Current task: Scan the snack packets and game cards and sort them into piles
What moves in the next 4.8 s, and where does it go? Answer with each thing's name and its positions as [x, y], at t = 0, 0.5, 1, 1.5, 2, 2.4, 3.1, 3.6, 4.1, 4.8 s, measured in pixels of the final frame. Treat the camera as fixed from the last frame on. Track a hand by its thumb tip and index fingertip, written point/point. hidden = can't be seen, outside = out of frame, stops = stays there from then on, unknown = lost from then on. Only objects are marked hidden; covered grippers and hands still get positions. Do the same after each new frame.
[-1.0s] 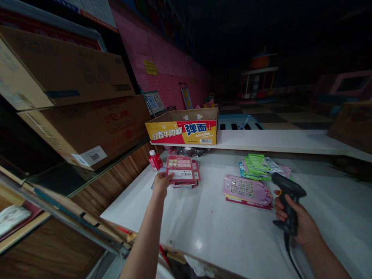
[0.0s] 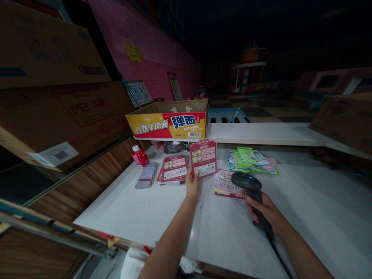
black barcode scanner: [252, 195] [254, 194] [268, 190] [279, 189] [285, 188] [284, 189] [283, 192] stops
dark red card packet: [203, 158] [203, 157] [202, 157] [216, 157] [234, 182] [237, 182] [235, 185] stops
dark red card packet: [175, 167] [175, 167] [175, 167] [175, 167] [175, 167] [175, 167] [175, 167] [175, 167] [172, 170] [170, 174]
left hand: [199, 170]/[197, 166] [199, 170]/[197, 166] [198, 170]/[196, 166] [202, 161]/[196, 159] [218, 162]/[216, 169] [225, 189]/[218, 173] [208, 177]/[201, 168] [178, 175]/[163, 171] [171, 178]/[157, 174] [166, 184]/[162, 184]
right hand: [245, 196]/[243, 195] [246, 196]/[245, 196] [262, 188]/[256, 187] [274, 184]/[268, 183] [280, 183]/[274, 182] [280, 183]/[274, 182] [277, 187]/[271, 185] [274, 189]/[270, 187] stops

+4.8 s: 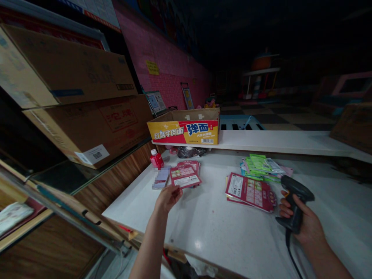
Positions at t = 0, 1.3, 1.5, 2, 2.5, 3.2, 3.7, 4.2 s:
black barcode scanner: [296, 201] [272, 199] [272, 199] [272, 200] [289, 196] [304, 199] stops
dark red card packet: [185, 176] [219, 158] [220, 159] [219, 159] [217, 157] [244, 185] [252, 187] [257, 187]
left hand: [181, 184]/[177, 185] [213, 172]/[212, 171] [213, 172]/[212, 171] [213, 172]/[213, 171] [212, 172]/[211, 170] [225, 167]/[222, 169] [243, 196]/[237, 177] [254, 203]/[242, 186]
right hand: [290, 196]/[284, 193] [263, 201]/[263, 202] [263, 201]/[263, 202] [264, 201]/[262, 201] [282, 193]/[279, 194] [297, 191]/[293, 193] [298, 190]/[294, 192] [295, 190]/[290, 190]

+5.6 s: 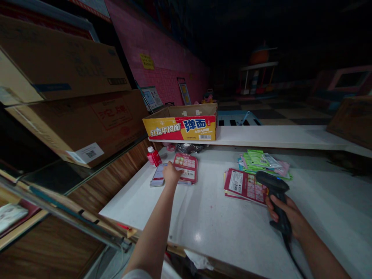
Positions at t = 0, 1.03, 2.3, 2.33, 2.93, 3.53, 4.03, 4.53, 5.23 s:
black barcode scanner: [277, 197] [279, 196] [274, 197] [274, 197] [297, 191] [303, 191] [301, 191] [294, 195] [292, 195]
dark red card packet: [185, 167] [207, 157] [219, 158] [219, 158] [234, 158] [254, 181] [256, 180] [249, 183] [249, 183]
left hand: [182, 171]/[173, 166] [205, 172]/[201, 167] [213, 171]/[210, 167] [213, 171]/[210, 167] [216, 167]/[211, 165] [231, 166]/[228, 170] [245, 194]/[233, 177] [207, 171]/[202, 165] [185, 174]/[176, 168]
right hand: [269, 195]/[270, 201] [271, 194]/[273, 199] [265, 200]/[264, 200] [266, 200]/[265, 200] [291, 187]/[287, 187] [296, 185]/[291, 184] [294, 185]/[289, 185] [287, 190]/[282, 189] [285, 191]/[280, 191]

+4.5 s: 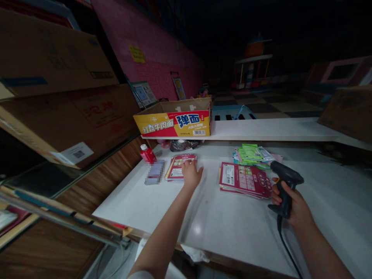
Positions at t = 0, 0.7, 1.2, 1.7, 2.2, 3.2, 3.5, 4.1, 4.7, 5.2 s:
black barcode scanner: [287, 187] [284, 188] [284, 187] [283, 186] [268, 190] [265, 191] [282, 185] [298, 184] stops
dark red card packet: [180, 165] [183, 166] [182, 165] [189, 158] [202, 156] [202, 158] [203, 156] [240, 174] [249, 176] [249, 176]
left hand: [202, 168]/[197, 162] [180, 171]/[171, 165] [173, 165]/[172, 164] [179, 161]/[178, 163] [198, 167]/[196, 164] [199, 169]/[197, 166] [200, 168]/[195, 167] [222, 159]/[217, 160] [243, 194]/[236, 172] [249, 192]/[240, 174]
right hand: [280, 183]/[275, 182] [277, 184]/[273, 183] [278, 184]/[273, 183] [277, 183]/[272, 182] [260, 190]/[259, 190] [257, 194]/[259, 199] [274, 183]/[273, 185] [290, 179]/[284, 178] stops

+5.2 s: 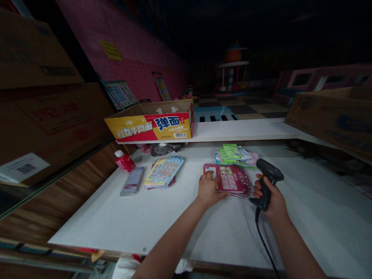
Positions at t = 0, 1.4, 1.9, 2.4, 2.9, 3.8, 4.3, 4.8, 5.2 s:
black barcode scanner: [269, 181] [257, 185] [241, 192] [241, 194] [241, 194] [262, 182] [262, 182] [262, 182] [261, 185]
dark red card packet: [227, 179] [215, 180] [215, 180] [215, 180] [215, 180] [215, 180] hidden hidden hidden
light blue card packet: [167, 170] [184, 165] [185, 162] [186, 160] [185, 160] [209, 170] [220, 178] [223, 179] [215, 181]
left hand: [230, 194]/[221, 176] [183, 177]/[178, 177] unknown
right hand: [262, 177]/[258, 177] [251, 183]/[249, 184] [235, 197]/[236, 198] [235, 200]/[233, 196] [235, 199]/[233, 197] [257, 179]/[255, 181] [257, 178]/[256, 180] [256, 179]/[255, 181] [254, 182]/[251, 181]

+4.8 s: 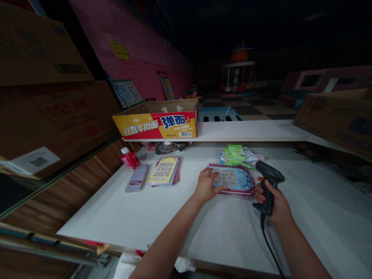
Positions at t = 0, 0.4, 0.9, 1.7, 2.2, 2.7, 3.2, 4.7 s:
black barcode scanner: [269, 184] [268, 187] [267, 187] [266, 186] [256, 189] [247, 194] [248, 194] [265, 183]
light blue card packet: [231, 179] [223, 180] [223, 180] [223, 180] [223, 180] [223, 180] [223, 180] hidden
yellow card packet: [163, 170] [163, 170] [161, 172] [171, 161] [196, 156] [194, 156] [195, 157] [227, 176]
left hand: [225, 188]/[220, 174] [170, 172]/[162, 168] [168, 176]/[155, 173] [178, 171]/[172, 168] [195, 168]/[194, 168] [194, 169]/[193, 169] [194, 169]/[193, 170] [214, 175]/[211, 169]
right hand: [263, 181]/[261, 183] [261, 184]/[257, 183] [262, 184]/[256, 183] [260, 184]/[258, 186] [251, 187]/[245, 183] [241, 198]/[239, 196] [242, 198]/[239, 195] [260, 179]/[258, 180]

